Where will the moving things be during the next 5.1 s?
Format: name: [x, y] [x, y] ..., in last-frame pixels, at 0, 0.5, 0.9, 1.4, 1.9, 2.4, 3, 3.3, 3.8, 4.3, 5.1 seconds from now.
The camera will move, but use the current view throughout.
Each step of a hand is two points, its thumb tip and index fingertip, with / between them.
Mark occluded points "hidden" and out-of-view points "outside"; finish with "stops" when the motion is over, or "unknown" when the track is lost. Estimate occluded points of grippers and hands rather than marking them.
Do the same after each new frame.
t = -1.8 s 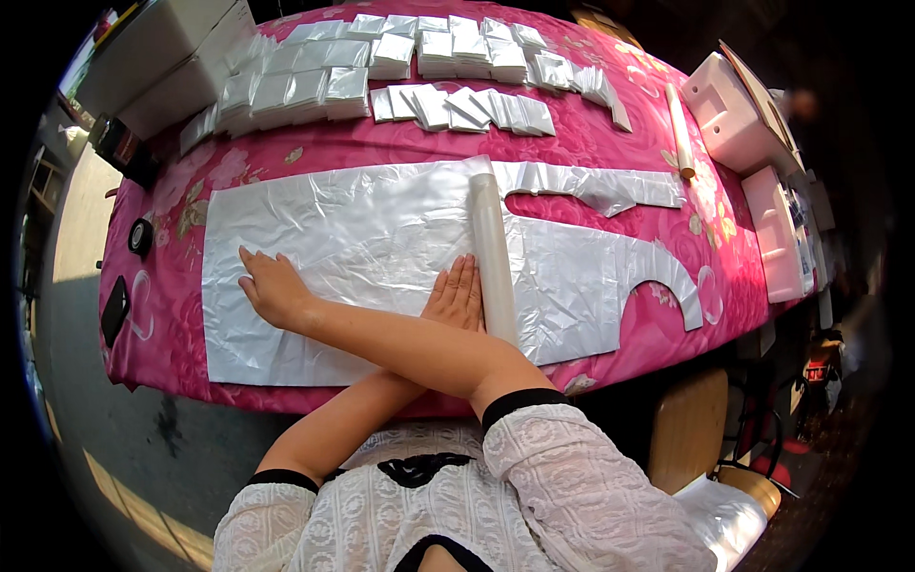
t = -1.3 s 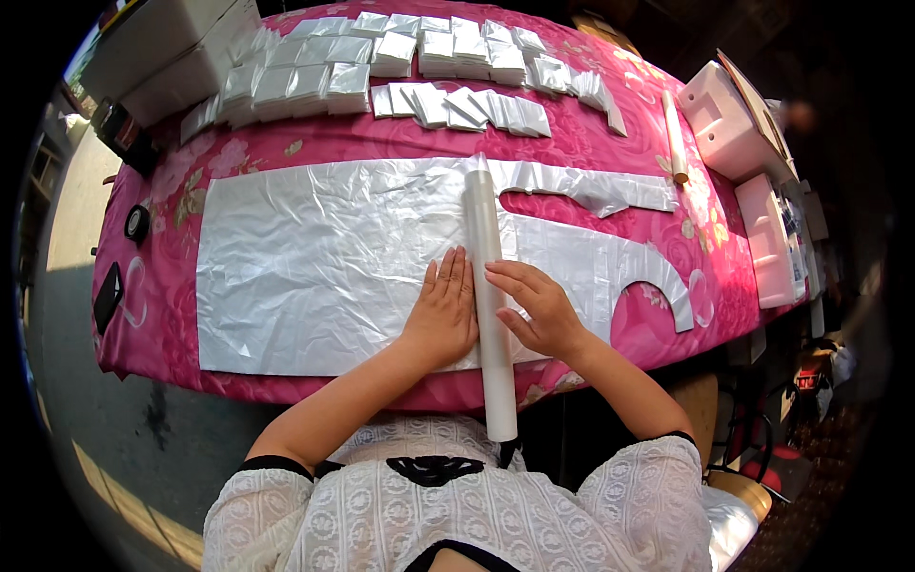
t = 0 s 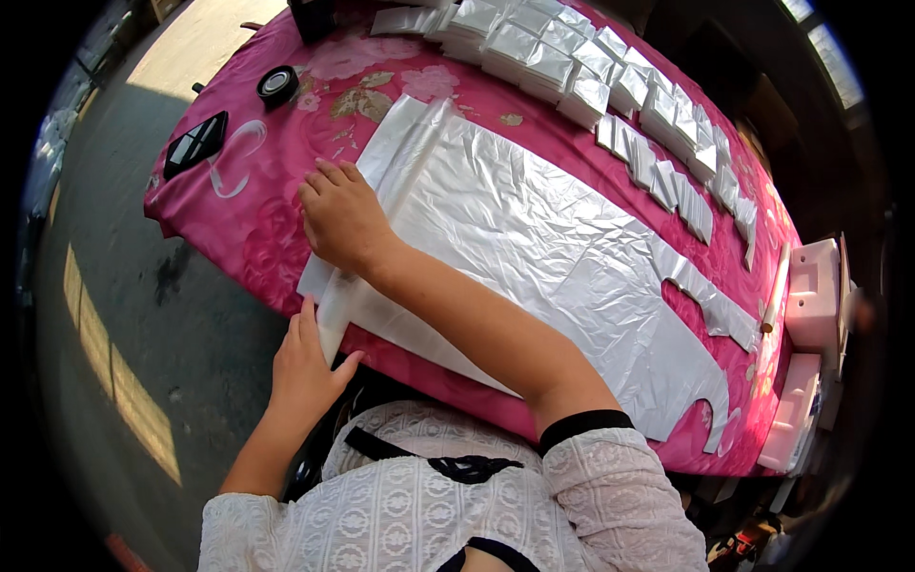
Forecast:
white plastic pipe: [366, 229] [451, 236] [543, 277] [521, 298] [469, 359] [454, 365] [458, 402] [534, 330] [539, 325] [678, 306] [590, 229]
thin translucent plastic apron: [379, 207] [481, 202] [592, 251] [572, 272] [507, 335] [503, 343] [574, 307] [560, 298] [564, 301] [568, 312] [553, 320]
left hand: [352, 354]/[308, 294] [389, 382]/[447, 350] [510, 412]/[511, 376] [490, 339]/[491, 343] [422, 428]/[429, 420] [412, 433]/[424, 419] [360, 414]/[381, 386] [517, 380]/[557, 347] [502, 439]/[533, 379] [506, 428]/[545, 374] [487, 422]/[525, 407]
right hand: [302, 216]/[300, 186] [498, 158]/[456, 126] [604, 232]/[578, 202] [549, 274]/[549, 264] [619, 263]/[607, 261] [582, 287]/[583, 297] [657, 261]/[654, 267] [625, 242]/[622, 247] [607, 292]/[618, 258] [674, 348]/[694, 322] [607, 276]/[613, 239]

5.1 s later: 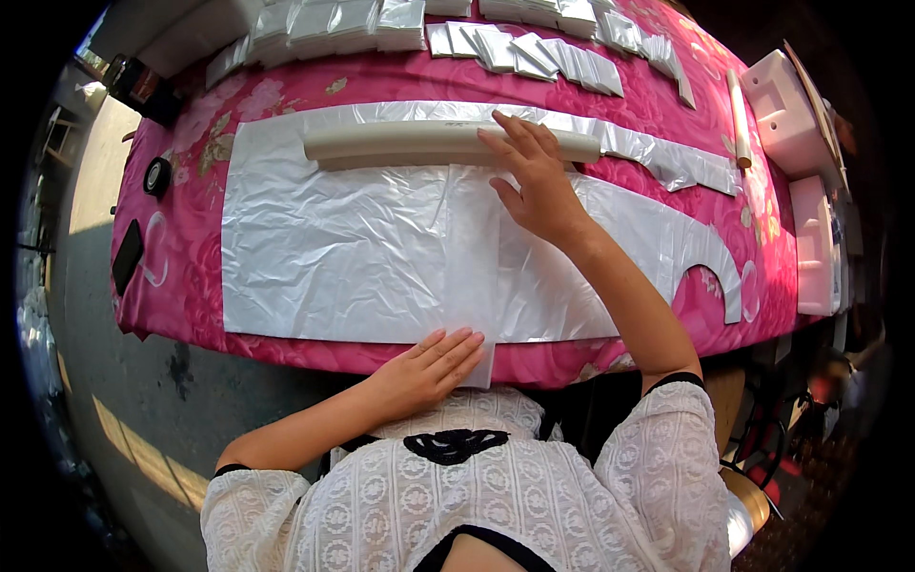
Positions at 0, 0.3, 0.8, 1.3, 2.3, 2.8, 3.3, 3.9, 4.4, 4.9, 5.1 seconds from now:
thin translucent plastic apron: [470, 250] [475, 272] [479, 283] [477, 243] [481, 295] [475, 255] [480, 254] [480, 263] [444, 280] [418, 345] [565, 119]
left hand: [447, 380]/[478, 352] [443, 387]/[469, 367] [461, 338]/[474, 284] [478, 312]/[474, 252] [456, 336]/[473, 309] [453, 274]/[429, 223] [474, 292]/[473, 228] [510, 307]/[472, 218] [397, 382]/[409, 382] [388, 379]/[387, 351] [396, 351]/[398, 315]
right hand: [503, 179]/[482, 139] [499, 334]/[464, 310] [504, 311]/[490, 291] [494, 252]/[500, 267] [506, 310]/[487, 297] [492, 261]/[502, 277] [490, 252]/[504, 276] [507, 281]/[521, 273] [390, 302]/[400, 236] [439, 340]/[438, 332] [580, 133]/[572, 133]

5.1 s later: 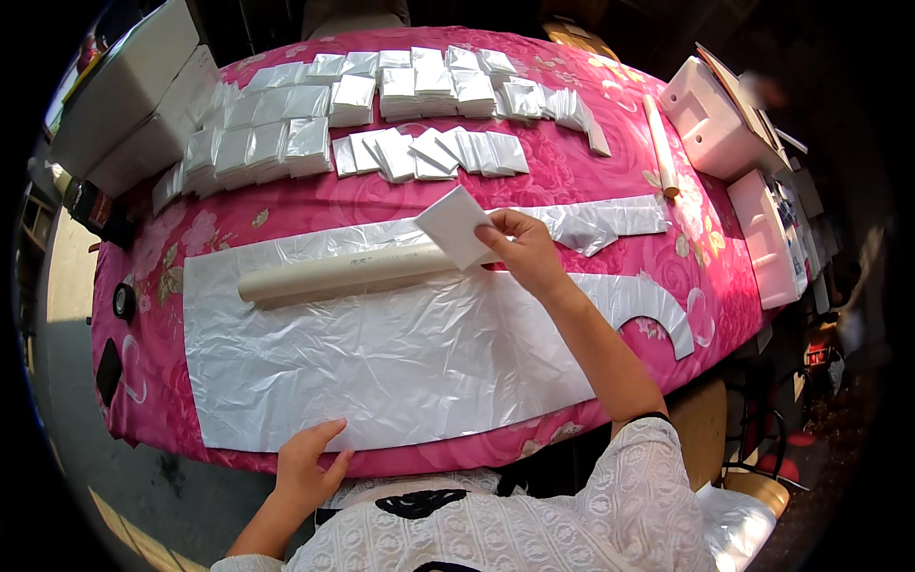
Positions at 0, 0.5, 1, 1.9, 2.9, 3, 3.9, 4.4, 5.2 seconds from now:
white plastic pipe: [366, 269] [366, 269] [408, 351] [465, 365] [477, 365] stops
thin translucent plastic apron: [456, 226] [511, 153] stops
thin translucent plastic apron: [436, 336] [436, 336] [436, 336] [490, 328] [364, 338] [364, 337] [367, 337] [374, 336] [339, 336]
left hand: [349, 455]/[344, 425] [358, 450]/[354, 417] [413, 415]/[393, 356] [485, 390]/[480, 333] [250, 367]/[251, 360] [245, 366]/[246, 357] [458, 373]/[452, 326] [460, 373]/[453, 326] [314, 355]/[307, 325]
right hand: [478, 230]/[473, 231] [495, 168]/[508, 150] [468, 422]/[465, 381] [632, 306]/[640, 309] [491, 465]/[508, 460] [493, 467]/[510, 461] [468, 264]/[468, 289] [631, 161]/[613, 137] [297, 428]/[275, 330]

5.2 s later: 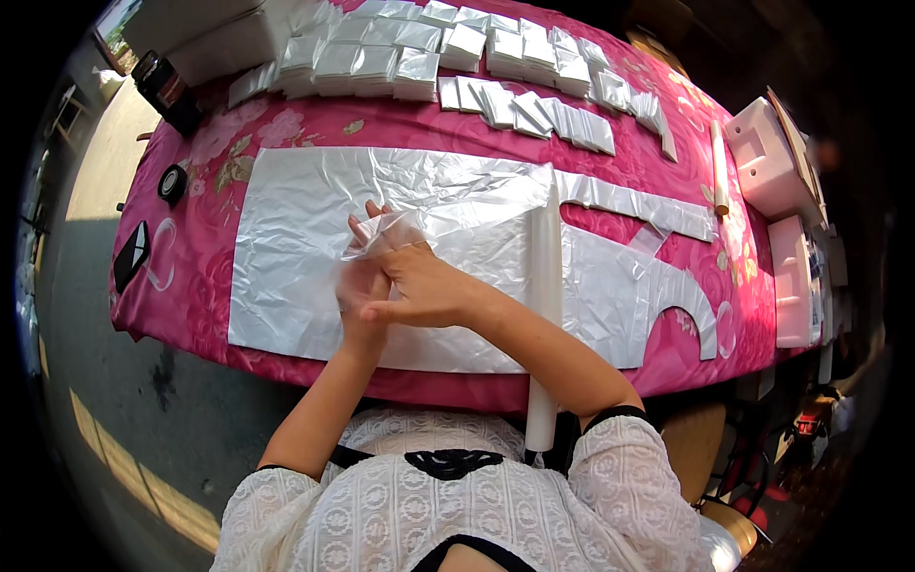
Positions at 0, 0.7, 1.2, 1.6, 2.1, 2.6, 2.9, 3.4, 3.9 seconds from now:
white plastic pipe: [545, 307] [545, 307] [544, 314] [543, 312] [480, 314] [375, 307] [306, 295] [295, 278] [372, 256]
thin translucent plastic apron: [415, 250] [425, 262] [422, 262] [410, 262] [381, 266] [332, 264] [304, 249] [296, 227] [384, 211]
left hand: [388, 261]/[386, 232] [353, 256]/[350, 238] [317, 286]/[320, 288] [283, 290]/[294, 284] [223, 294]/[240, 285] [306, 388]/[314, 370] [310, 393]/[279, 354] [301, 416]/[327, 365] [394, 378]/[387, 342]
right hand: [358, 327]/[353, 228] [745, 241]/[712, 231] [531, 262]/[544, 221] [533, 322]/[542, 270] [417, 364]/[396, 320] [401, 315]/[369, 270] [268, 299]/[251, 262] [288, 232]/[295, 206] [401, 268]/[391, 246]

